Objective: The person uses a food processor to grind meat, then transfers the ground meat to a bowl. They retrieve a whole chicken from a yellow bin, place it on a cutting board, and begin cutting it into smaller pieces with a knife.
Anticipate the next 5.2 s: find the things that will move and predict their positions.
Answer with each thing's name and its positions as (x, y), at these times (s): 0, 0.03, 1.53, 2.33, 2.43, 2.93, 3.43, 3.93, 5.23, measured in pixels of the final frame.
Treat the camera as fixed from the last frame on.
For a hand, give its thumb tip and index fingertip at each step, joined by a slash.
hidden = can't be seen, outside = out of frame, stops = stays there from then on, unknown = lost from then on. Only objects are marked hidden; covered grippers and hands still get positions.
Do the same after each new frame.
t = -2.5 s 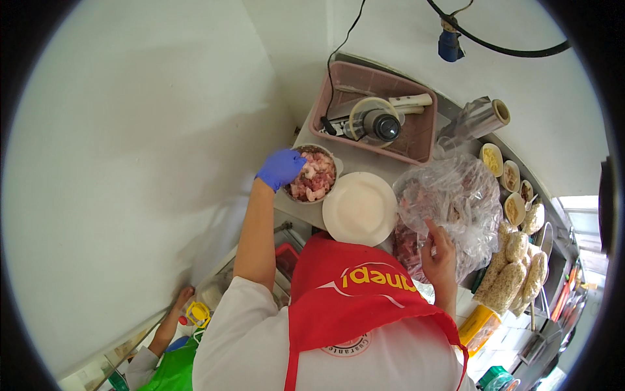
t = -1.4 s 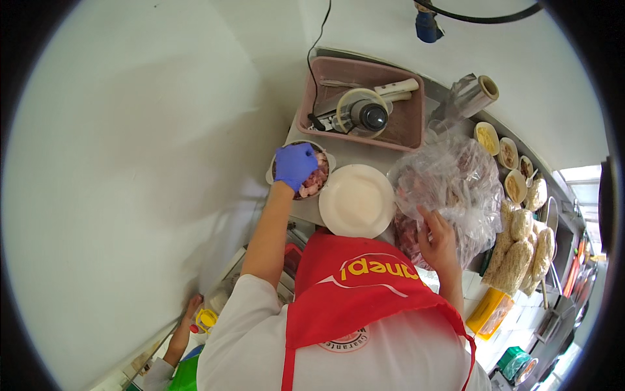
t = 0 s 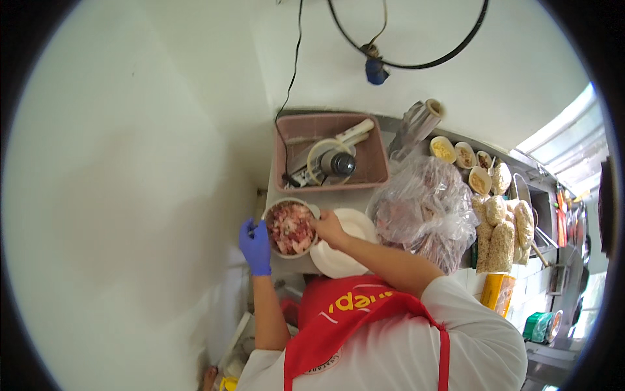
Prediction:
steel food processor bowl of meat: (290, 228) (293, 227) (517, 281) (492, 293) (499, 297) (520, 313) (527, 311) (545, 255) (559, 232)
food processor blade: (289, 227) (292, 226) (520, 281) (493, 293) (499, 296) (519, 312) (527, 310) hidden hidden
left hand: (261, 224)/(251, 221) (259, 219)/(250, 216) (303, 136)/(298, 123) (499, 257)/(501, 249) (506, 270)/(506, 264) (521, 298)/(519, 298) (530, 297)/(526, 299) (543, 250)/(541, 250) (544, 251)/(545, 251)
right hand: (307, 218)/(305, 220) (310, 218)/(308, 219) (513, 301)/(512, 302) (493, 308)/(492, 303) (498, 309)/(498, 305) (517, 326)/(515, 325) (526, 335)/(523, 333) (474, 359)/(469, 360) (502, 302)/(498, 306)

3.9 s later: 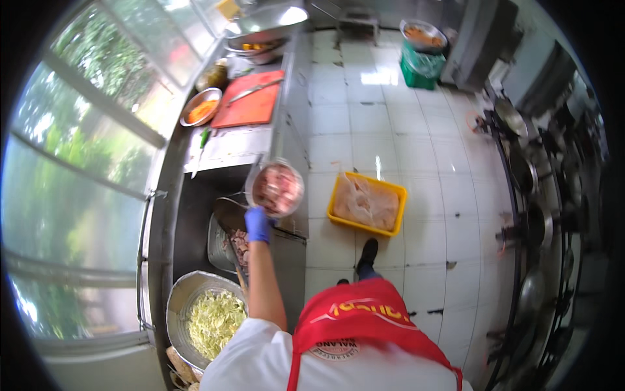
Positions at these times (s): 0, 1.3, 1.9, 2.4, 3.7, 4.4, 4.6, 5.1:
steel food processor bowl of meat: (276, 190) (228, 139) stops
left hand: (266, 207)/(268, 208) (276, 174)/(278, 164) (266, 172)/(266, 166) stops
right hand: (426, 324)/(425, 325) (366, 227)/(372, 224) (340, 213)/(339, 212) (387, 200)/(388, 201) (381, 216)/(384, 214) stops

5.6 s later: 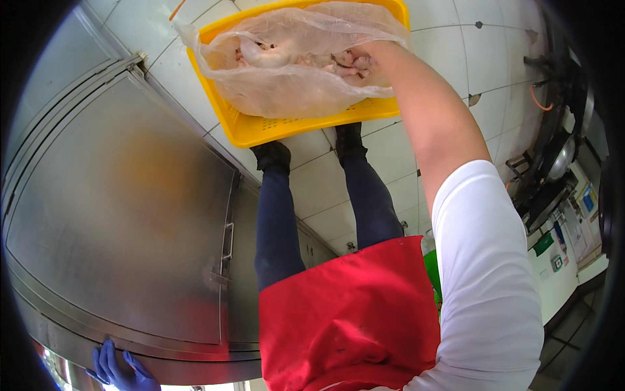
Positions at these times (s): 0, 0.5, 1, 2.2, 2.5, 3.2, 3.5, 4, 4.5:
whole raw chicken: hidden hidden (361, 78) hidden hidden hidden (458, 191) hidden hidden
left hand: (126, 349)/(110, 343) (126, 348)/(110, 341) (121, 346)/(108, 337) (122, 331)/(113, 328) (121, 329)/(114, 327) (125, 338)/(114, 334) (126, 341)/(114, 336) (125, 341)/(113, 337) (126, 334)/(112, 329)
right hand: (343, 62)/(346, 66) (333, 62)/(335, 65) (368, 77)/(363, 69) unknown

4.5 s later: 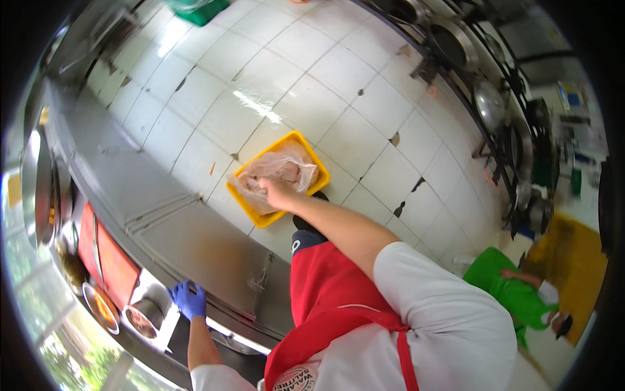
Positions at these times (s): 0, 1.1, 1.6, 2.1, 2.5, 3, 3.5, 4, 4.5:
left hand: (197, 287)/(190, 283) (198, 272)/(191, 271) (200, 279)/(196, 280) (203, 281)/(201, 279) (208, 278)/(206, 278) (189, 272)/(189, 271) (163, 325)/(169, 325) (166, 313)/(170, 315) (152, 319)/(155, 326)
right hand: (266, 191)/(262, 187) (418, 265)/(423, 259) (402, 190)/(406, 193) (379, 146)/(378, 142) (334, 158)/(336, 156) (110, 146)/(112, 140) (146, 319)/(144, 321) (149, 314)/(148, 313) (132, 313)/(131, 312)

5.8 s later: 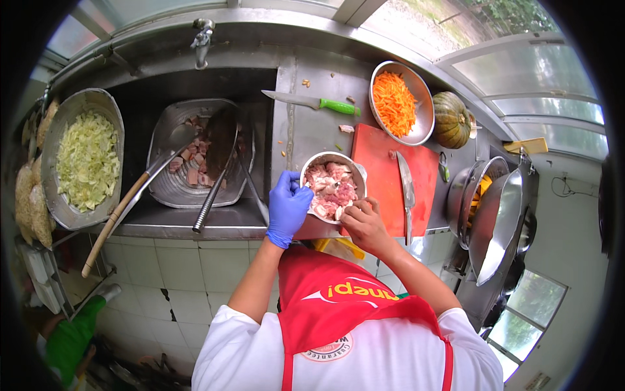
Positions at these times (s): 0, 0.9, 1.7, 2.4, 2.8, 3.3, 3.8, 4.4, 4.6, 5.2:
steel food processor bowl of meat: (332, 188) (349, 212) (408, 206) (398, 202) (398, 201) (401, 204) (411, 210) (425, 216) stops
food processor blade: (330, 185) hidden (388, 196) hidden hidden hidden (394, 185) (383, 181) (385, 180) (401, 190)
left hand: (307, 187)/(301, 179) (306, 179)/(314, 180) (382, 204)/(378, 192) (380, 195)/(380, 187) (379, 192)/(378, 186) (384, 197)/(384, 189) (391, 200)/(392, 189) (384, 187)/(373, 187) (387, 188)/(374, 185) (403, 194)/(390, 187)
right hand: (345, 224)/(344, 218) (358, 217)/(357, 212) (408, 203)/(412, 190) (400, 193)/(404, 187) (398, 193)/(403, 186) (399, 192)/(402, 184) (409, 191)/(404, 179) (413, 206)/(414, 190) (402, 221)/(410, 195) (398, 209)/(407, 193)

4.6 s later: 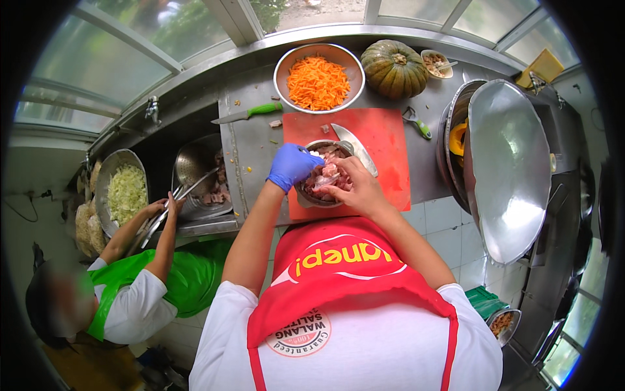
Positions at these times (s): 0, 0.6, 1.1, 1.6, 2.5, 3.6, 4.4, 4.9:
left hand: (321, 163)/(310, 165) (329, 163)/(315, 160) (325, 166)/(309, 162) (323, 167)/(310, 163) (328, 174)/(320, 162) (320, 175)/(314, 164) (302, 163)/(304, 159) (308, 161)/(312, 155)
right hand: (327, 191)/(334, 161) (331, 181)/(335, 161) (344, 173)/(349, 164) (332, 170)/(341, 156) (335, 163)/(337, 159) (344, 156)/(343, 154) (343, 165)/(342, 157) (334, 164)/(335, 147)

